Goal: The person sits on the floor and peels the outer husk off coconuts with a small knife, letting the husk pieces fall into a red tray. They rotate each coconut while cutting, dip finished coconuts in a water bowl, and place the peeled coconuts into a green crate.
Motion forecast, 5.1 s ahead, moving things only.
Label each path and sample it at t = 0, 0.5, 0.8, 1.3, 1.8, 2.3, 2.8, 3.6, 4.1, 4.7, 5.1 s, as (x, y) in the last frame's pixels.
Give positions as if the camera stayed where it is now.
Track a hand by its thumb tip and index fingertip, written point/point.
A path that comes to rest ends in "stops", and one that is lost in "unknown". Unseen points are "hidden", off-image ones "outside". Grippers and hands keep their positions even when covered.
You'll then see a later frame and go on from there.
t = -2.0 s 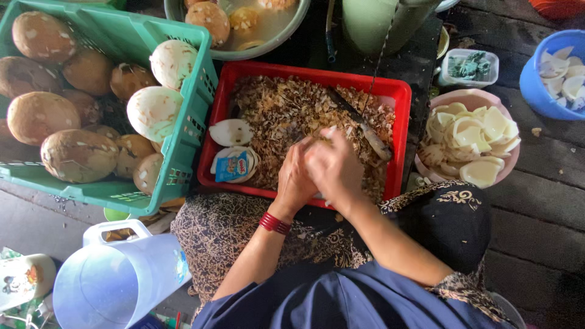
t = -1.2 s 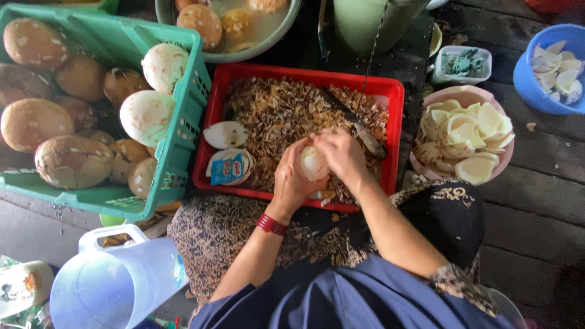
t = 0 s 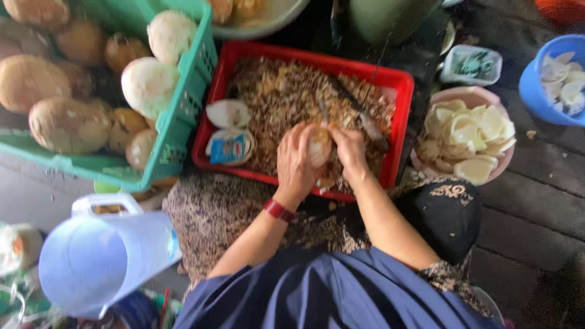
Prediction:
small thin peeling knife: (324, 111) (325, 110) (325, 109) (341, 109) (329, 112) (318, 116) (321, 107) hidden hidden (294, 137) (287, 141)
left hand: (325, 157)/(313, 124) (331, 167)/(307, 121) (331, 166)/(307, 121) (322, 165)/(308, 122) (325, 155)/(306, 121) (324, 157)/(311, 126) (328, 159)/(310, 124) (330, 162)/(308, 124) (327, 165)/(309, 127) (328, 156)/(309, 120) (324, 149)/(312, 125)
right hand: (332, 123)/(325, 125) (332, 125)/(322, 124) (332, 124)/(322, 123) (342, 119)/(329, 122) (316, 135)/(319, 137) (325, 134)/(321, 132) (322, 122)/(313, 122) (324, 128)/(318, 126) (324, 126)/(321, 130) (310, 149)/(313, 142) (304, 150)/(309, 139)

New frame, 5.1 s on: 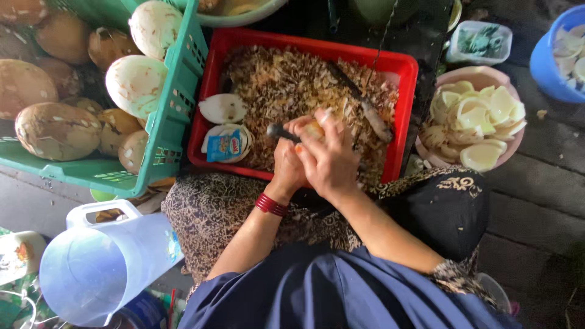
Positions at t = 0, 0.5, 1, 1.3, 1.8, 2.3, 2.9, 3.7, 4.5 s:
small white peeled coconut: (311, 134) (314, 132) (313, 140) (310, 132) (313, 135) (313, 134) (316, 140) (281, 122) outside
small thin peeling knife: (286, 134) (292, 130) (318, 101) (317, 101) (316, 102) (319, 100) (323, 98) (327, 119) (325, 129)
left hand: (325, 141)/(311, 117) (328, 145)/(309, 111) (324, 154)/(309, 117) (328, 139)/(307, 107) (326, 154)/(308, 118) (334, 160)/(302, 113) (322, 156)/(308, 117) (263, 118)/(288, 104) outside
right hand: (304, 144)/(309, 132) (307, 139)/(311, 130) (325, 119)/(316, 121) (315, 130)/(318, 130) (321, 121)/(316, 121) (330, 122)/(325, 117) (327, 119)/(329, 132) (343, 125)/(343, 113) (328, 140)/(325, 131)

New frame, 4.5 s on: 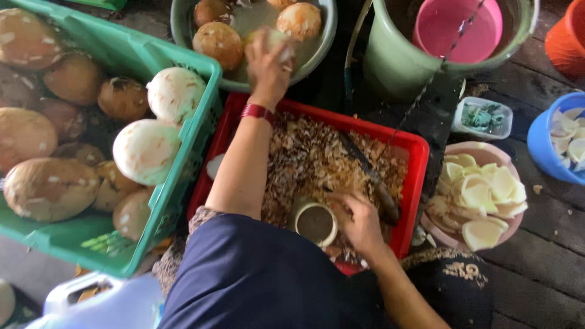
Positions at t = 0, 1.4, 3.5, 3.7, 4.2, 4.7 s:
small white peeled coconut: (271, 49) (86, 178) (104, 185) stops
round tan coconut: (218, 46) (218, 46) (264, 44) (285, 85) (317, 200) (321, 202)
large dark knife with wooden handle: (371, 175) (371, 175) (368, 171) (368, 167) (355, 158) (352, 201)
left hand: (291, 56)/(293, 37) (129, 162)/(74, 149) (228, 24)/(239, 14) (247, 94)/(280, 75) (332, 225)/(297, 181) (334, 229)/(311, 179)
right hand: (334, 205)/(330, 196) (343, 196)/(337, 187) (359, 185)/(357, 185) (374, 179)/(369, 165) (356, 178)/(361, 173) (354, 204)/(352, 178)

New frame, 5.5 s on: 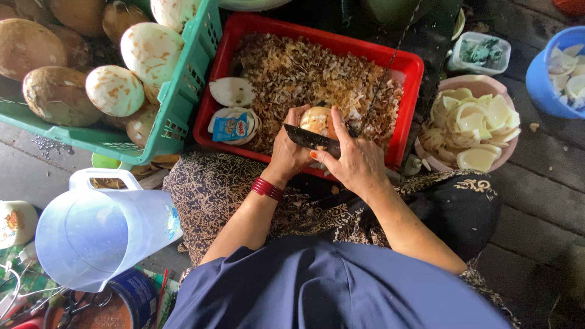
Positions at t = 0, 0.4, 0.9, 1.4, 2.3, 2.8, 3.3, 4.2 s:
large dark knife with wooden handle: (322, 143) (318, 146) (319, 143) (353, 108) (337, 106) (321, 125) (358, 132) (311, 141)
left hand: (331, 150)/(308, 109) (329, 147)/(306, 108) (331, 150)/(307, 107) (333, 157)/(307, 107) (329, 157)/(308, 104) (326, 154)/(309, 103) (325, 155)/(295, 98) (321, 145)/(300, 98)
right hand: (315, 153)/(338, 106) (313, 157)/(340, 107) (315, 149)/(333, 107) (347, 116)/(348, 96) (340, 116)/(341, 97) (318, 135)/(334, 108) (349, 110)/(342, 105) (309, 148)/(331, 109)

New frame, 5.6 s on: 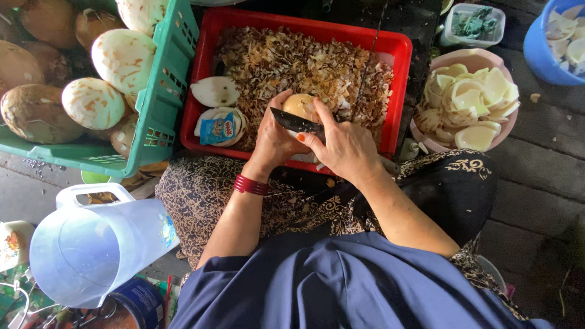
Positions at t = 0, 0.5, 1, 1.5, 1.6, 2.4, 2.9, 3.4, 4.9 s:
round tan coconut: (302, 113) (303, 120) (304, 116) (312, 123) (308, 121) (305, 116) stops
large dark knife with wooden handle: (304, 125) (309, 101) (306, 133) (318, 84) (343, 142) (310, 94) (305, 104) (348, 129) (310, 113)
left hand: (317, 148)/(289, 91) (320, 147)/(296, 93) (320, 144)/(296, 93) (325, 149)/(301, 98) (324, 149)/(298, 97) (324, 142)/(297, 93) (326, 145)/(296, 94) (324, 145)/(284, 92) (324, 140)/(296, 92)
right hand: (302, 133)/(318, 98) (315, 112)/(328, 106) (300, 142)/(325, 98) (320, 98)/(325, 103) (325, 92)/(322, 103) (322, 95)/(324, 103) (309, 115)/(326, 102) (330, 105)/(328, 104) (313, 120)/(329, 107)

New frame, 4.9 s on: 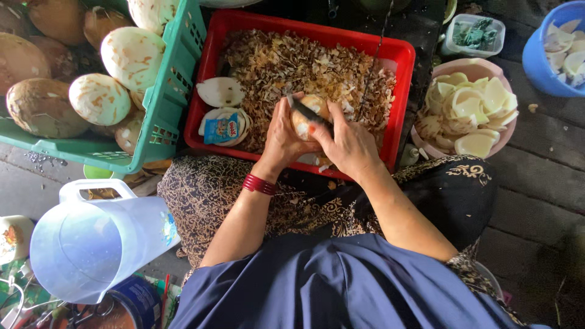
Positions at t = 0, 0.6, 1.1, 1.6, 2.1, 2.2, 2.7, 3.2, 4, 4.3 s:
large dark knife with wooden handle: (314, 116) (345, 138) (311, 117) (310, 131) (307, 106) (324, 83) (311, 126) (313, 94) (310, 109) (326, 96)
right hand: (317, 123)/(332, 110) (329, 112)/(324, 109) (306, 127)/(327, 97) (304, 137)/(328, 97) (312, 116)/(327, 106) (325, 99)/(326, 109) (305, 134)/(328, 95) (323, 105)/(323, 99) (312, 122)/(331, 104) (331, 105)/(329, 104)

